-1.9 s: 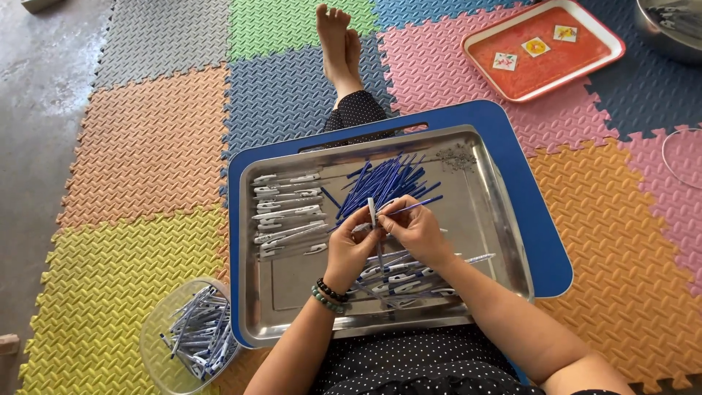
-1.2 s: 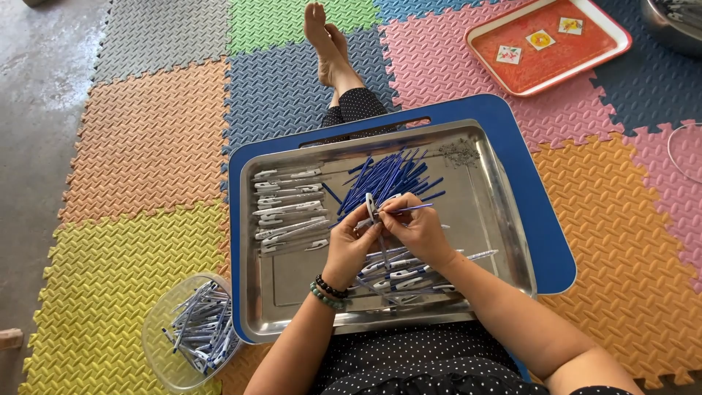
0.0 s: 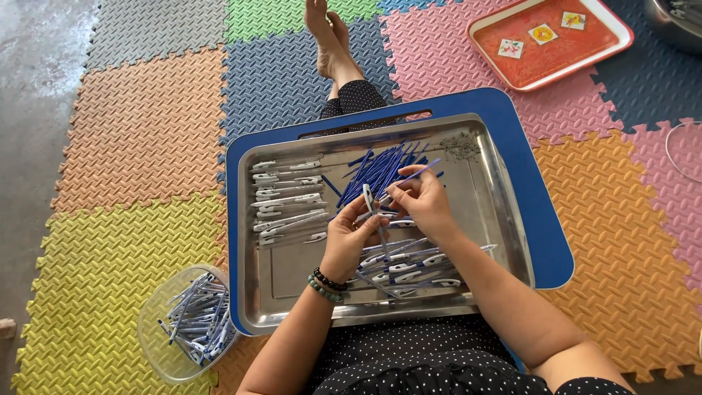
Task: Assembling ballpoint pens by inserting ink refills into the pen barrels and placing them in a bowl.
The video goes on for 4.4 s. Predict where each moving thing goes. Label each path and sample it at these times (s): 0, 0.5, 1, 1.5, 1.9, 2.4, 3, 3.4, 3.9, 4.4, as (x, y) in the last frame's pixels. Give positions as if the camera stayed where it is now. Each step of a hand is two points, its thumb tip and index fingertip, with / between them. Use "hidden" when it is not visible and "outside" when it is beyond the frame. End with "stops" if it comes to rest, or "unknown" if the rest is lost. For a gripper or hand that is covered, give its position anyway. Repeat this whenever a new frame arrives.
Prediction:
clear pen barrel with white clip: (374, 214) (392, 227) (392, 239) (389, 228) (380, 228) (294, 195) hidden hidden hidden hidden
blue ink refill: (412, 176) (395, 189) (437, 165) (398, 190) (420, 173) (485, 141) (498, 139) (500, 137) hidden hidden
clear pen barrel with white clip: hidden hidden (375, 206) (375, 206) (375, 206) (375, 206) (375, 206) (375, 206) (374, 203) (324, 180)
left hand: (377, 215)/(368, 194) (393, 233)/(391, 206) (396, 245)/(396, 208) (388, 232)/(386, 199) (378, 225)/(377, 196) (286, 204)/(293, 196) (361, 218)/(364, 213) (380, 229)/(382, 225) (358, 217)/(358, 206) (297, 194)/(310, 187)
right hand: (390, 187)/(401, 173) (391, 180)/(392, 190) (451, 146)/(443, 154) (394, 186)/(391, 191) (424, 167)/(421, 171) (482, 138)/(484, 140) (496, 135)/(494, 135) (500, 135)/(498, 133) (692, 385)/(698, 384) (646, 366)/(645, 372)

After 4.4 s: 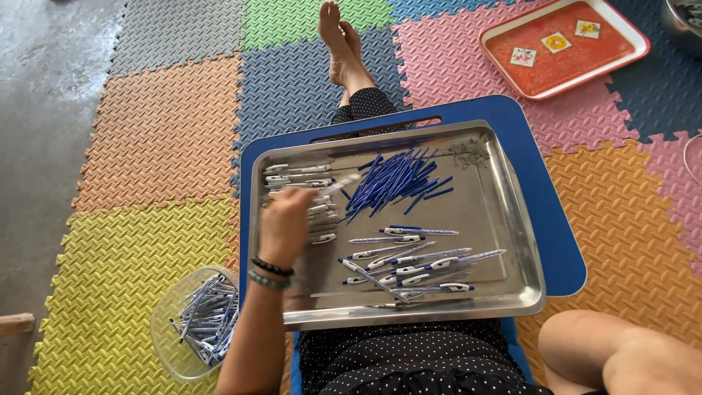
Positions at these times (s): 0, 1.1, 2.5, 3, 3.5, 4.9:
blue ink refill: hidden hidden (390, 222) (392, 225) (395, 214) (404, 207)
clear pen barrel with white clip: (418, 232) (417, 234) (367, 237) (376, 249) (378, 256) (379, 263)
left hand: (306, 201)/(318, 195) (387, 238)/(387, 230) (354, 204)/(362, 197) (373, 219)/(375, 204) (379, 224)/(379, 209) (381, 227)/(384, 219)
right hand: (654, 386)/(653, 392) (600, 390)/outside (405, 229)/(408, 226) (407, 233)/(409, 229) (409, 221)/(411, 217) (408, 217)/(409, 215)

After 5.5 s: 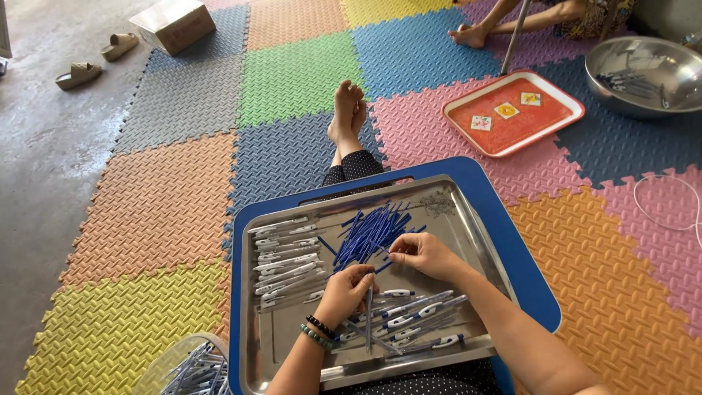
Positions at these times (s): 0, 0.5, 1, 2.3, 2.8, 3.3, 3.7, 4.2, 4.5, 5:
blue ink refill: (389, 253) (389, 259) (389, 264) (389, 255) (396, 247) (401, 241) (400, 239) (410, 241) (407, 258) (404, 259)
clear pen barrel with white clip: (370, 307) (368, 309) (370, 313) (363, 312) (377, 298) (382, 290) (378, 282) (377, 278) stops
left hand: (370, 276)/(372, 270) (370, 277)/(372, 270) (371, 281)/(373, 274) (366, 278)/(373, 275) (365, 267)/(376, 258) (373, 274)/(372, 254) stops
right hand: (391, 259)/(392, 258) (372, 241)/(371, 242) (391, 270)/(389, 265) (393, 259)/(390, 255) (395, 246)/(393, 250) (400, 240)/(397, 239) (396, 242)/(392, 240) (391, 252)/(390, 248) (378, 268)/(382, 262) (378, 273)/(382, 265)

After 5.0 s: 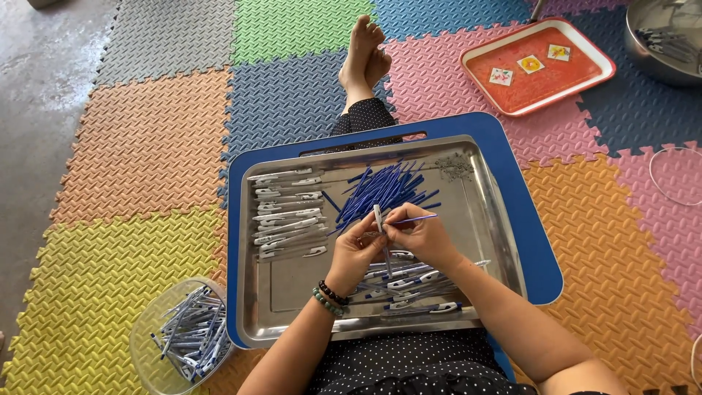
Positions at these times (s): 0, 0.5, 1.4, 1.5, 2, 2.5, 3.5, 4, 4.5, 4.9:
blue ink refill: (411, 219) (412, 207) (421, 203) (434, 192) (424, 203) (440, 188) (446, 169) (482, 163) stops
clear pen barrel with white clip: (383, 235) (380, 236) (398, 261) (399, 265) (388, 277) (384, 280) (355, 224) (296, 187) hidden hidden
left hand: (384, 237)/(373, 211) (382, 237)/(374, 212) (398, 267)/(405, 240) (399, 272)/(407, 237) (395, 272)/(406, 242) (390, 272)/(404, 244) (357, 232)/(359, 205) (290, 205)/(304, 191) (329, 193)/(325, 185) (336, 197)/(331, 189)
right hand: (382, 232)/(387, 224) (390, 214)/(393, 207) (430, 179)/(420, 184) (447, 170)/(438, 176) (433, 180)/(426, 187) (454, 168)/(443, 174) (436, 167)/(440, 171) (473, 163)/(478, 168) stops

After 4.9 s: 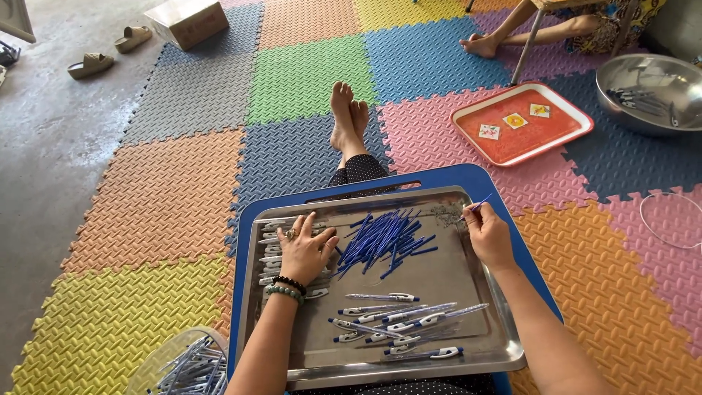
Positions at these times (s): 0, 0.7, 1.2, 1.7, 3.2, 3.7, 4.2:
blue ink refill: (476, 206) (472, 207) (468, 210) (463, 214) (463, 213) (463, 214) hidden
left hand: (338, 239)/(333, 232) (402, 307)/(403, 301) (400, 308)/(401, 304) (398, 306)/(401, 303) (397, 305)/(400, 301) (396, 306)/(400, 302) (391, 300)/(391, 291)
right hand: (466, 210)/(467, 213) (463, 212)/(465, 216) (459, 217)/(462, 218) (458, 218)/(461, 218) (457, 219)/(460, 218) (457, 220)/(460, 219) (342, 271)/(330, 254)

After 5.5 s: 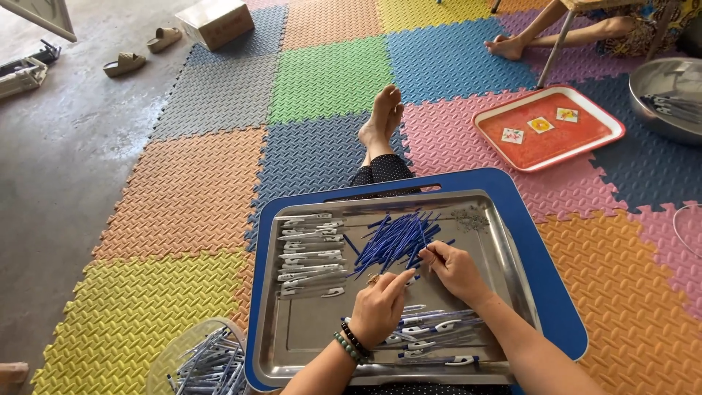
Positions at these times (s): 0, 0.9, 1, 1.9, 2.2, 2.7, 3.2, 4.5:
blue ink refill: (423, 238) (422, 241) (422, 241) (429, 239) (426, 244) (424, 242) (435, 236) (417, 267)
clear pen barrel with white clip: (401, 284) (400, 285) (400, 285) (400, 285) (401, 286) (406, 284) (383, 278) (389, 285)
left hand: (401, 289)/(410, 270) (397, 289)/(407, 277) (397, 289)/(407, 277) (398, 290)/(407, 278) (399, 291)/(409, 278) (406, 290)/(412, 277) (389, 275)/(387, 252) (394, 284)/(382, 260)
right hand: (421, 256)/(423, 259) (421, 254)/(422, 259) (421, 255)/(422, 259) (427, 247)/(421, 254) (424, 250)/(417, 258) (423, 252)/(417, 261) (422, 254)/(416, 246) (391, 276)/(395, 269)

